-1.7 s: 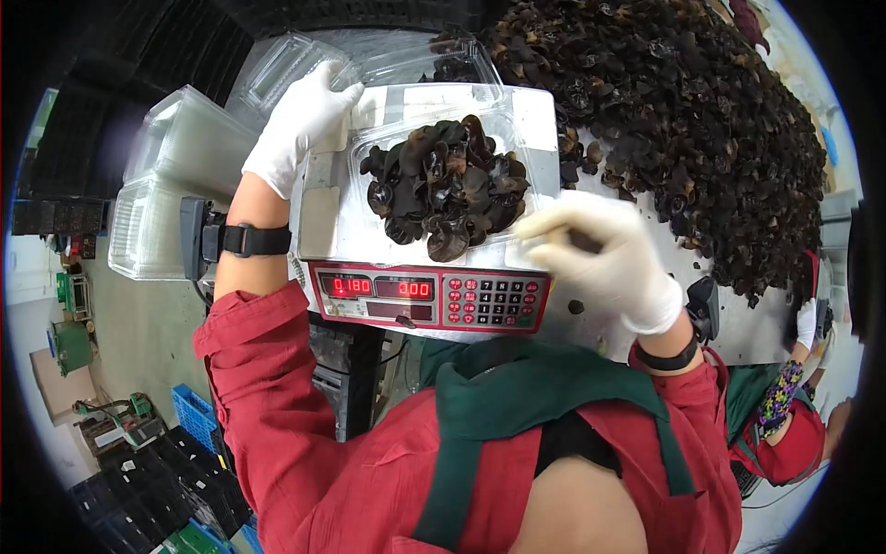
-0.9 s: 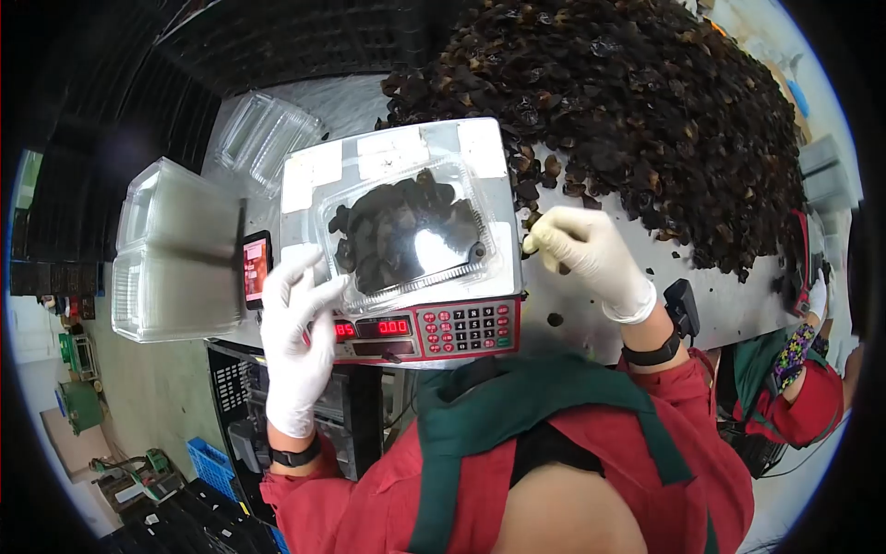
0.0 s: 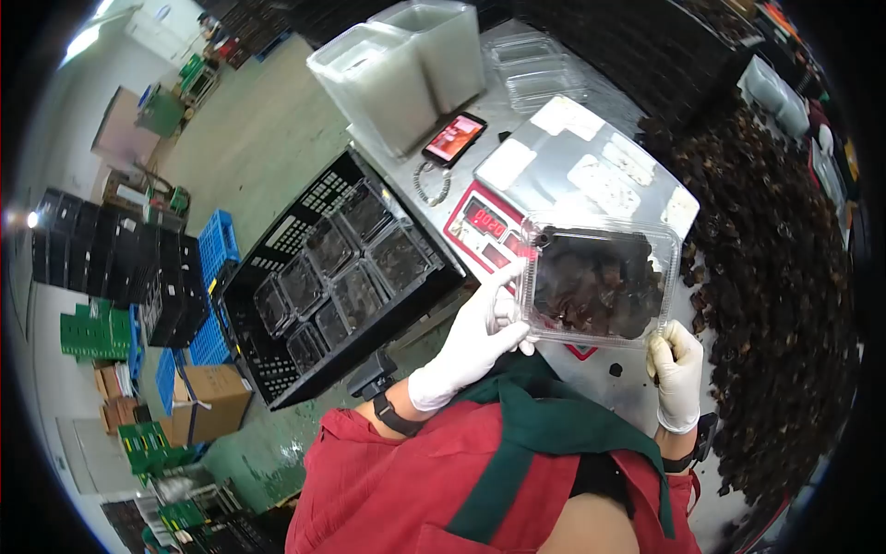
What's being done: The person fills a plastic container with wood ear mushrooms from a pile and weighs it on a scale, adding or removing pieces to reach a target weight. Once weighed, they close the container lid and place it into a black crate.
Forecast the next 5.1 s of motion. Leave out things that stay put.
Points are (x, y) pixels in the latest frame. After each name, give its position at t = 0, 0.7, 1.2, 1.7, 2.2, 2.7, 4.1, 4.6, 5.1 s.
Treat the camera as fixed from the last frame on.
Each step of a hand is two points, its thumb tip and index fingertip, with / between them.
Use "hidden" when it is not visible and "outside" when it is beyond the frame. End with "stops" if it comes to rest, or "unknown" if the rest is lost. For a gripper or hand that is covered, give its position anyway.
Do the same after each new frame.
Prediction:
clear plastic clamshell container: (595, 281) (316, 337) (283, 298) hidden hidden hidden hidden hidden hidden
clear plastic clamshell container: (543, 89) (543, 89) (543, 89) (552, 83) (562, 48) (607, 193) (633, 214) (608, 205) (618, 209)
handful of wood ear mushrooms: hidden hidden hidden hidden (744, 343) (738, 329) (704, 218) (632, 202) (618, 210)
left hand: (528, 326)/(518, 265) (285, 329)/(289, 320) (309, 292)/(291, 277) (537, 97)/(539, 80) (554, 45)/(552, 46) (576, 257)/(597, 247) (602, 194)/(626, 169) (576, 178)/(597, 169) (557, 172)/(573, 158)
right hand: (653, 334)/(649, 348) (551, 280)/(539, 275) (611, 316)/(601, 305) (668, 377)/(662, 364) (710, 411)/(715, 399) (720, 326)/(746, 306) (710, 193)/(688, 175) (616, 238)/(608, 189) (639, 211)/(644, 178)

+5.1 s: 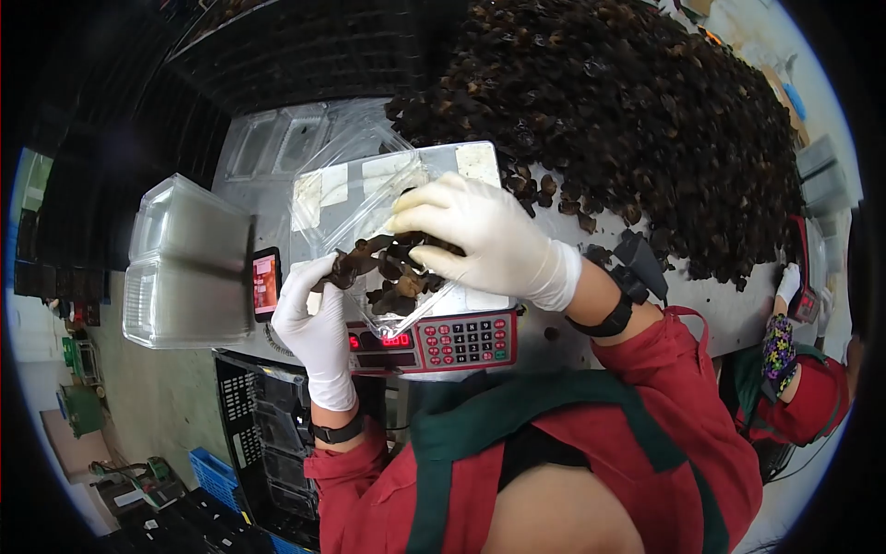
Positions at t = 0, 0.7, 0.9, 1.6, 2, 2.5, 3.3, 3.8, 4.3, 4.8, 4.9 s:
handful of wood ear mushrooms: (404, 270) (411, 260) (407, 257) (408, 252) (408, 244) (410, 240) (415, 241) (418, 238) stops
small clump of brown mushroom pieces: hidden hidden hidden hidden hidden hidden (372, 285) (400, 288) (513, 263) (598, 322) (626, 324)
left hand: (336, 279)/(333, 260) (316, 279)/(304, 244) (308, 301)/(296, 255) (408, 279)/(387, 227) (402, 270)/(391, 238) (403, 276)/(396, 247) (344, 300)/(339, 261) (374, 288)/(378, 243) (368, 282)/(365, 241) (588, 317)/(615, 293) (607, 321)/(640, 300)
right hand: (421, 253)/(395, 226) (401, 229)/(397, 217) (410, 271)/(392, 254) (411, 245)/(404, 232) (411, 259)/(398, 247) (416, 262)/(404, 248) (473, 218)/(457, 201) (420, 287)/(410, 262) (519, 250)/(503, 234) (613, 280)/(573, 281) (646, 286)/(614, 287)

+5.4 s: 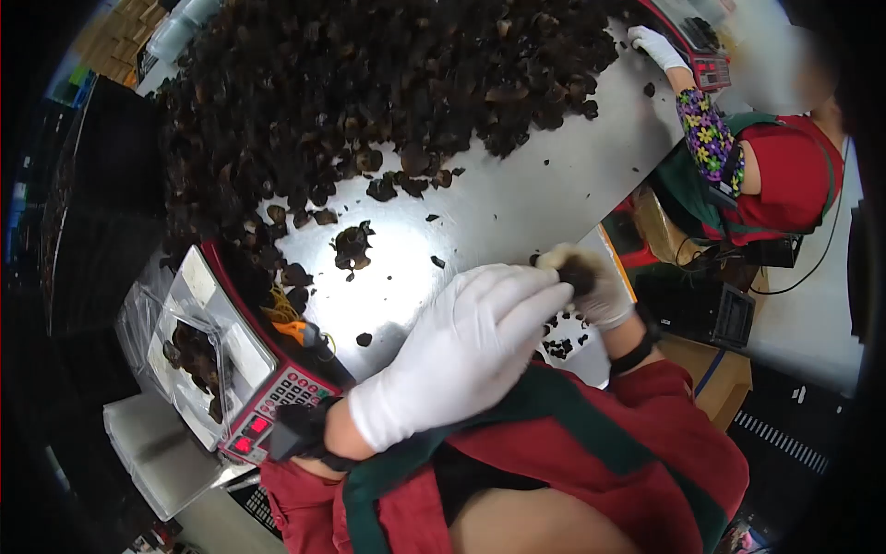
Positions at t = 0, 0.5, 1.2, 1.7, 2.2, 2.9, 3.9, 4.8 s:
handful of wood ear mushrooms: hidden hidden hidden hidden (430, 193) (406, 205) (248, 283) (432, 183)
left hand: (521, 332)/(565, 286) (590, 457)/(594, 430) (573, 388)/(559, 364) (331, 384)/(343, 371) (327, 373)/(331, 358) (321, 413)/(328, 399) (202, 419)/(187, 410) (325, 273)/(315, 252)
right hand: (591, 245)/(553, 272) (385, 124)/(385, 89) (362, 139)/(352, 101) (384, 272)/(338, 248) (439, 230)/(424, 155) (401, 205)/(404, 197) (211, 256)/(195, 288) (419, 131)/(385, 161)

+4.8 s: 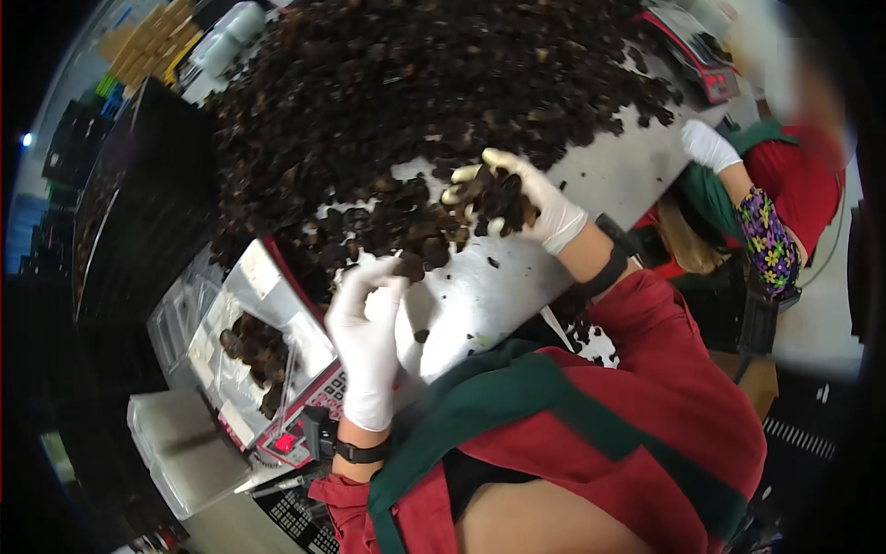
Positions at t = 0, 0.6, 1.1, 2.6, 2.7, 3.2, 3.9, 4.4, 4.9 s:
handful of wood ear mushrooms: (493, 198) (380, 246) (258, 384) (269, 376) stops
small bunch of wood ear mushrooms: hidden hidden hidden (441, 223) (439, 225) (277, 311) (209, 376) (213, 393) (205, 379)
left hand: (399, 281)/(389, 261) (350, 426)/(349, 402) (261, 408)/(205, 399) (236, 409)/(214, 396) (233, 409)/(207, 396) (234, 413)/(215, 400) (224, 429)/(204, 417) (195, 459)/(178, 447) (206, 432)/(188, 417)
right hand: (487, 148)/(454, 175) (336, 210)/(314, 249) (214, 396)/(198, 384) (434, 198)/(434, 190) (427, 195)/(426, 189) (250, 292)/(253, 295) (164, 356)/(182, 357) (190, 402)/(205, 386) (157, 345)/(173, 370)

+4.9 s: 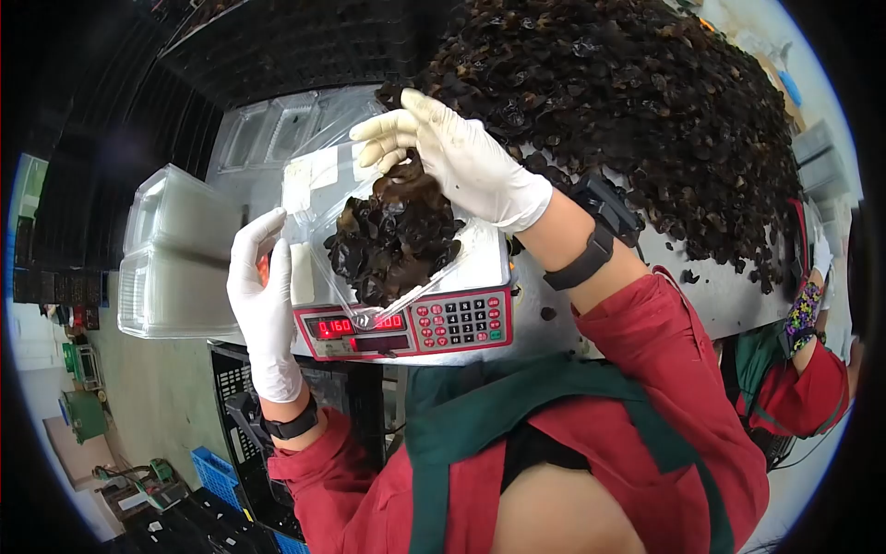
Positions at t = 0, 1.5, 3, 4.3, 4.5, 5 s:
clear plastic clamshell container: (392, 242) (394, 238) (327, 359) (410, 245) stops
left hand: (284, 248)/(278, 214) (365, 340)/(380, 303) (322, 460)/(256, 417) (392, 324)/(326, 286) stops
right hand: (402, 96)/(352, 144) (530, 229)/(511, 215) (379, 374)/(354, 325) (409, 310)/(371, 275) (412, 304)/(371, 275) (406, 291)/(372, 258)

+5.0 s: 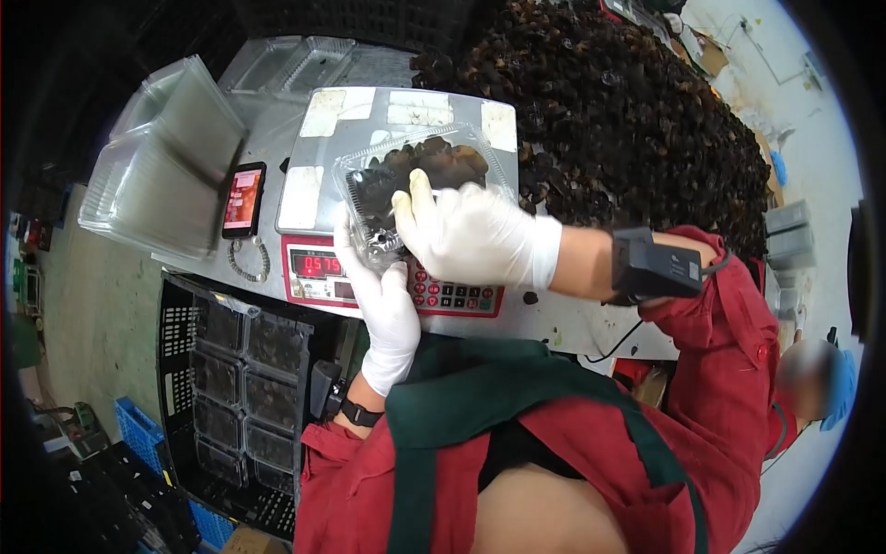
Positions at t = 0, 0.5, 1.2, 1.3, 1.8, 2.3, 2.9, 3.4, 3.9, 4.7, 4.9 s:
clear plastic clamshell container: (419, 194) (421, 186) (428, 187) (429, 185) (429, 184) (429, 184) (428, 186) (434, 202) (257, 418) (225, 436) hidden
single wood ear mushroom piece: hidden (473, 158) (482, 164) (487, 167) (606, 160) hidden hidden hidden hidden hidden hidden
left hand: (399, 265)/(344, 207) (397, 251)/(345, 205) (399, 229)/(397, 174) (416, 220)/(422, 165) (302, 205)/(294, 155) (306, 95)/(294, 77) (340, 239)/(364, 201) (366, 285)/(338, 229) (222, 455)/(216, 424) (223, 403)/(221, 403) (114, 294)/(105, 281)
right hand: (432, 229)/(410, 186) (427, 47)/(449, 20) (505, 167)/(491, 173) (508, 170)/(496, 180) (627, 168)/(604, 163) (673, 373)/(674, 381) (541, 187)/(517, 168) (517, 231)/(509, 184) (372, 354)/(343, 305) (467, 312)/(440, 286) (494, 314)/(472, 294)

